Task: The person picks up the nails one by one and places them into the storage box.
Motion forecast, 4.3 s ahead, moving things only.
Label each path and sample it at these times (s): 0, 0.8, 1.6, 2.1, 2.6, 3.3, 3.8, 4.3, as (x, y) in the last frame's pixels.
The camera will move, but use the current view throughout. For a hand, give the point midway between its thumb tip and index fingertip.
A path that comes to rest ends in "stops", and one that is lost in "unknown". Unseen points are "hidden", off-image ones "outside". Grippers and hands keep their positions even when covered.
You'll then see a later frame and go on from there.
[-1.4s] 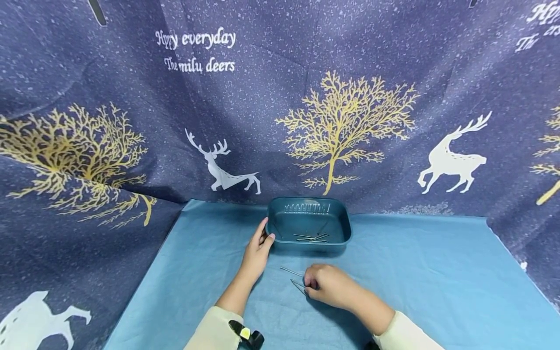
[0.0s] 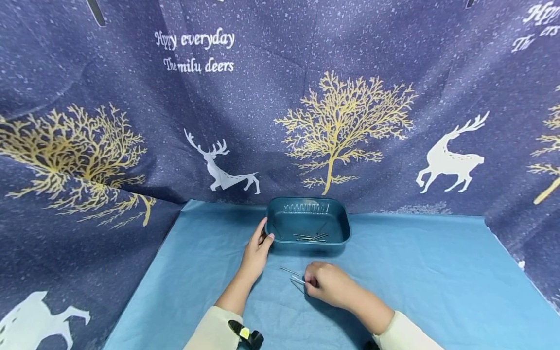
long metal nail: (299, 281) (300, 272) (307, 252) (310, 244) (313, 237) (318, 229) (319, 227) hidden
right hand: (308, 287) (308, 279) (315, 262) (317, 255) (319, 249) (322, 240) (324, 234) (324, 231)

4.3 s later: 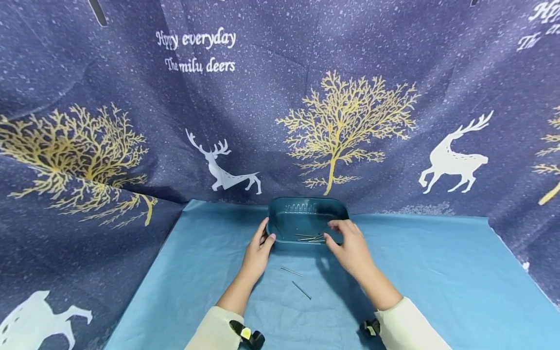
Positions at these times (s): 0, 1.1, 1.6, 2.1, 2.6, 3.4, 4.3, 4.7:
right hand: (326, 231) (321, 243) (319, 252) (315, 265) (309, 280) (307, 291) (310, 298) (311, 297)

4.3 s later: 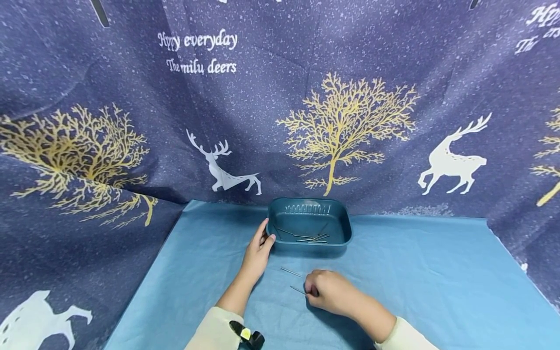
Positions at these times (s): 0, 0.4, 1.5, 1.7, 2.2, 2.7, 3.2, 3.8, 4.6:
long metal nail: (299, 291) (299, 291) (304, 275) (304, 270) (309, 260) (313, 250) (316, 240) (322, 230) hidden
right hand: (309, 298) (310, 298) (311, 282) (312, 280) (317, 270) (319, 260) (321, 252) (326, 241) (329, 232)

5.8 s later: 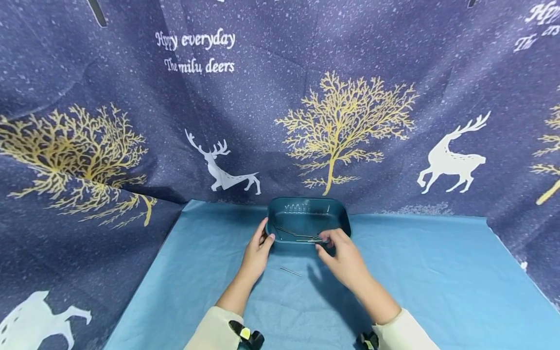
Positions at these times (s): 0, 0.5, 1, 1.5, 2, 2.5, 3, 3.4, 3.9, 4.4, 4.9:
right hand: (316, 244) (313, 248) (308, 254) (304, 262) (301, 270) (298, 275) stops

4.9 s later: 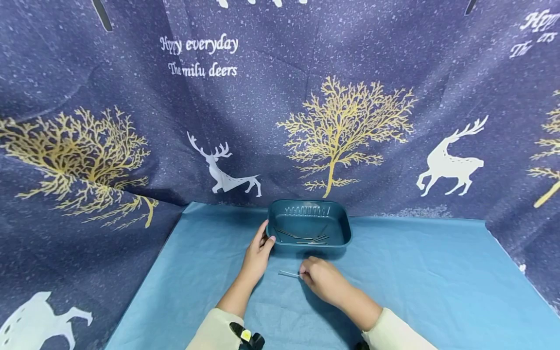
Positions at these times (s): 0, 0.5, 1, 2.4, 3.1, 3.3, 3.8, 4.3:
long metal nail: (290, 275) (291, 269) (294, 259) (311, 235) (318, 225) (319, 222) hidden hidden
right hand: (301, 278) (302, 274) (304, 267) (319, 244) (325, 232) (326, 230) stops

